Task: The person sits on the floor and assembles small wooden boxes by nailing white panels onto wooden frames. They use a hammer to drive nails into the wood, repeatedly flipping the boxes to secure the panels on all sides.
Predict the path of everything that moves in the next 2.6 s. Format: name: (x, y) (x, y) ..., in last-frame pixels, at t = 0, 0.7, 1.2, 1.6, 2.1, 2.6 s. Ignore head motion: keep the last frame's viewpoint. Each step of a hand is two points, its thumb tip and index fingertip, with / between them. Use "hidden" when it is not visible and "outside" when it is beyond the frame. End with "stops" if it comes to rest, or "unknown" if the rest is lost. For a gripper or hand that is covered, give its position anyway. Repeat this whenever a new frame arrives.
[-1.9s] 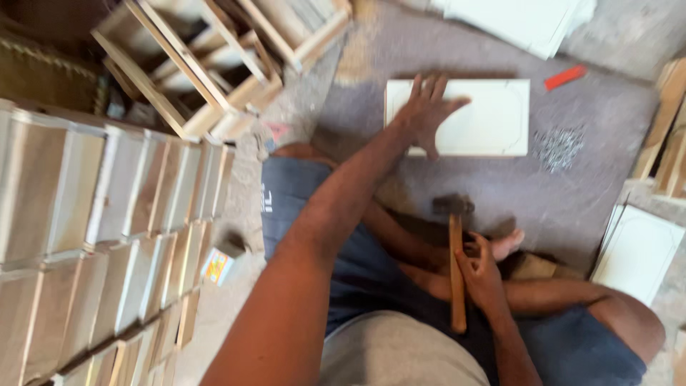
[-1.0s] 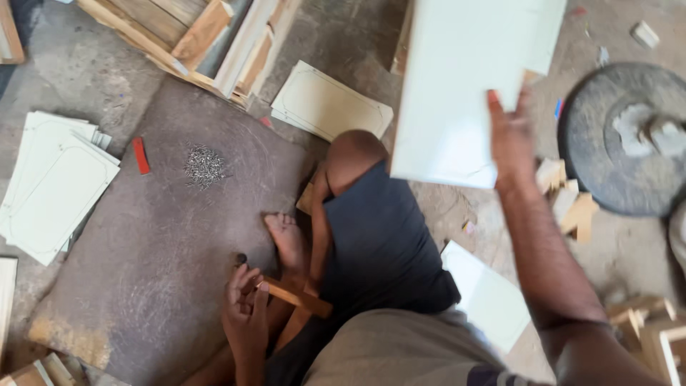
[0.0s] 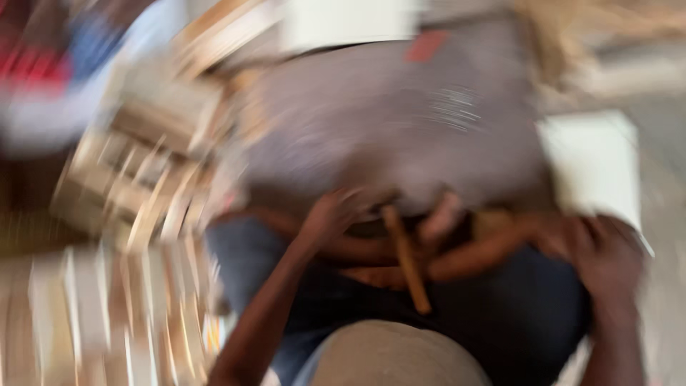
hammer with wooden handle: (402, 249) (386, 234) (360, 282) (373, 254) (385, 256) (398, 251)
open wooden box frame: (161, 107) (167, 85) (331, 184) (331, 159) (344, 156) (346, 158)
left hand: (363, 213)/(365, 192) (179, 60)/(152, 75) (297, 169)/(286, 158) (336, 200)/(330, 184) (345, 203)/(345, 189) (345, 194)/(348, 185)
right hand: (579, 229)/(585, 225) (414, 232)/(422, 191) (381, 271)/(380, 225) (396, 246)/(398, 213) (408, 254)/(411, 224) (414, 244)/(416, 219)

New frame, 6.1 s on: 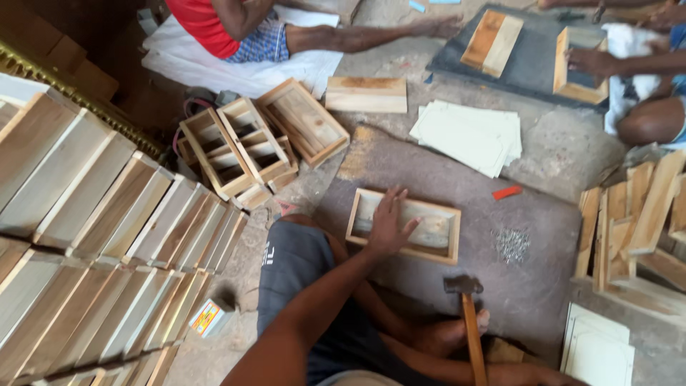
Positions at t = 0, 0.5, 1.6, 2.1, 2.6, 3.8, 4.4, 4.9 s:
open wooden box frame: (404, 225) (406, 230) (422, 197) (428, 202) (433, 196) (416, 204) (413, 203) (416, 210)
white panel with printed border: (600, 352) (409, 220) (415, 197) (418, 204) (422, 197) (408, 201) (407, 202) (407, 209)
left hand: (415, 217)/(405, 191) (370, 227)/(363, 195) (356, 216)/(361, 197) (455, 196)/(453, 186) (455, 194)/(453, 188) (463, 228)/(466, 224) (425, 230)/(431, 229) (432, 244)/(433, 238)
right hand: (538, 357)/(600, 333) (436, 260)/(433, 219) (445, 244)/(451, 235) (456, 249)/(458, 236) (453, 243)/(459, 234) (440, 249)/(442, 241) (442, 250)/(447, 240) (441, 269)/(457, 249)

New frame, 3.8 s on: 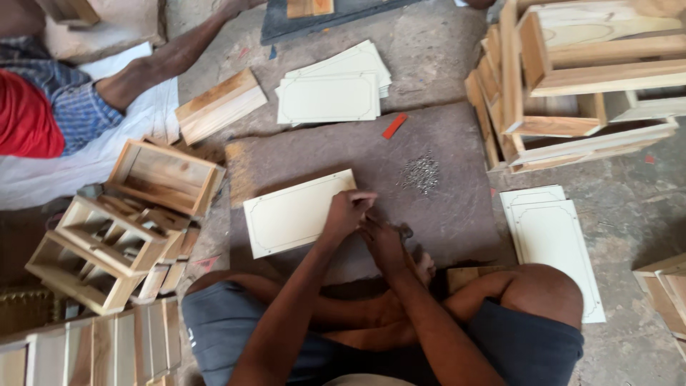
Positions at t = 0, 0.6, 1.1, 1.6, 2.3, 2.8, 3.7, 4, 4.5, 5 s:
hammer with wooden handle: (406, 236) (406, 236) (406, 236) (401, 265) (384, 246) (388, 242) (415, 291) (405, 289) (411, 287) (417, 289)
open wooden box frame: (302, 217) (299, 217) (310, 220) (303, 220) (295, 225) (306, 224) (331, 216) (329, 214) (339, 205) (339, 205)
white panel with printed border: (302, 212) (302, 213) (308, 218) (301, 220) (293, 224) (301, 223) (330, 212) (328, 210) (338, 201) (338, 201)
left hand: (372, 202)/(375, 196) (339, 226)/(344, 221) (355, 233)/(352, 228) (353, 227)/(351, 224) (353, 229)/(349, 218) (351, 236)/(348, 208) (312, 252)/(299, 197) (302, 261)/(298, 200) (319, 230)/(300, 182) (399, 185)/(398, 186)
right hand: (365, 233)/(364, 224) (364, 235)/(363, 223) (373, 254)/(376, 227) (404, 283)/(413, 274) (392, 267)/(400, 247) (398, 268)/(408, 257) (409, 304)/(419, 295) (406, 302)/(415, 272) (403, 300)/(411, 273) (409, 304)/(416, 271)

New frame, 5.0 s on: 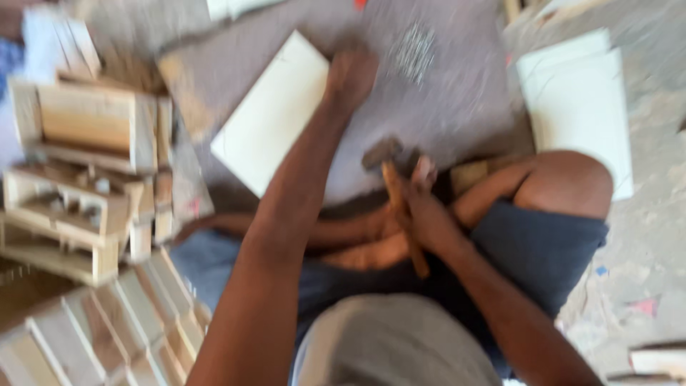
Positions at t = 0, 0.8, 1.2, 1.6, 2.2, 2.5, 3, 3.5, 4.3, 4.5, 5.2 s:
hammer with wooden handle: (399, 202) (395, 208) (388, 186) (378, 182) (335, 185) (312, 177) (321, 168) (310, 179) (385, 192) (385, 194) (401, 183)
open wooden box frame: (279, 116) (273, 136) (239, 139) (239, 139) (256, 133) (256, 132) (258, 132) (275, 126) (285, 138) (303, 125) (299, 134)
white panel with printed border: (277, 112) (270, 131) (232, 140) (232, 140) (253, 133) (253, 132) (255, 132) (272, 124) (295, 137) (313, 131) (299, 132)
left hand: (368, 71)/(368, 73) (240, 168)/(243, 161) (237, 153)/(236, 142) (250, 151)/(251, 145) (287, 157)/(284, 154) (287, 157)/(282, 154) (282, 159)/(275, 152) (286, 166)/(247, 116) (310, 165)/(278, 133) (307, 138)/(288, 116) (254, 153)/(238, 158)
right hand: (395, 215)/(399, 178) (385, 217)/(388, 184) (387, 201)/(389, 174) (379, 202)/(386, 204) (345, 212)/(353, 198) (325, 199)/(328, 178) (333, 189)/(336, 170) (325, 194)/(328, 186) (389, 213)/(397, 214) (386, 210)/(397, 216) (396, 205)/(404, 207)

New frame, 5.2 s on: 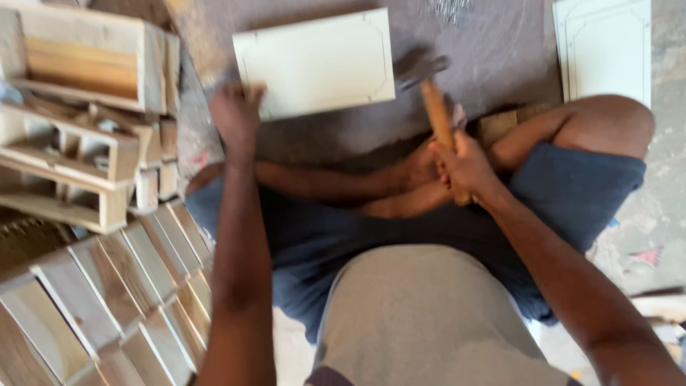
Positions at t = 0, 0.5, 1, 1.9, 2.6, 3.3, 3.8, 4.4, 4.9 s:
hammer with wooden handle: (438, 118) (434, 114) (441, 123) (427, 116) (411, 65) (404, 71) (434, 117) (434, 112) (425, 106)
open wooden box frame: (315, 66) (292, 55) (301, 65) (289, 57) (288, 58) (295, 68) (300, 51) (300, 51) (314, 32)
white panel with printed border: (315, 63) (290, 51) (300, 60) (287, 54) (286, 55) (293, 66) (298, 47) (298, 47) (308, 27)
left hand: (264, 90)/(245, 97) (280, 77)/(254, 64) outside (350, 55)/(350, 52) (357, 64)/(353, 48) (357, 70)/(341, 13) outside outside (257, 106)/(257, 97)
right hand: (431, 143)/(437, 146) (433, 134)/(440, 116) (432, 133)/(440, 88) (419, 126)/(418, 118) (411, 101)/(423, 79) (415, 94)/(428, 81) (432, 138)/(436, 143) (427, 127)/(437, 124) (417, 129)/(430, 123)

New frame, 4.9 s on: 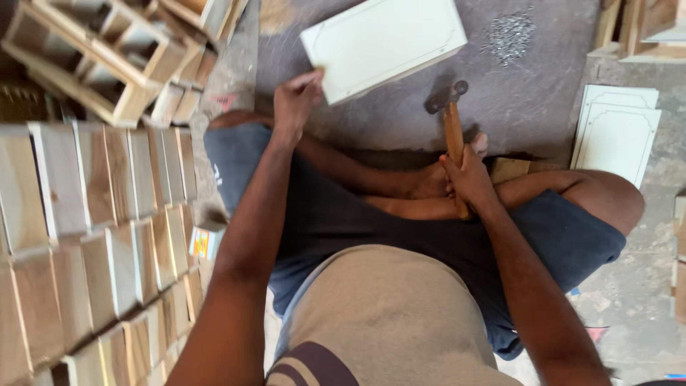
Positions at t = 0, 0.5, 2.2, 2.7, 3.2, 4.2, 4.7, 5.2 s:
hammer with wooden handle: (454, 142) (425, 134) (399, 126) (423, 93) (457, 102) (417, 161) stops
open wooden box frame: (386, 47) (385, 63) hidden hidden hidden (571, 167) outside outside
white panel with printed border: (384, 41) (382, 58) hidden hidden hidden (569, 154) outside outside
left hand: (316, 83)/(318, 77) (343, 84)/(341, 77) unknown
right hand: (441, 157)/(453, 159) (411, 155)/(421, 154) (393, 130)/(400, 127) (417, 119)/(427, 115) (458, 117)/(473, 112) (569, 181)/(639, 167) outside outside

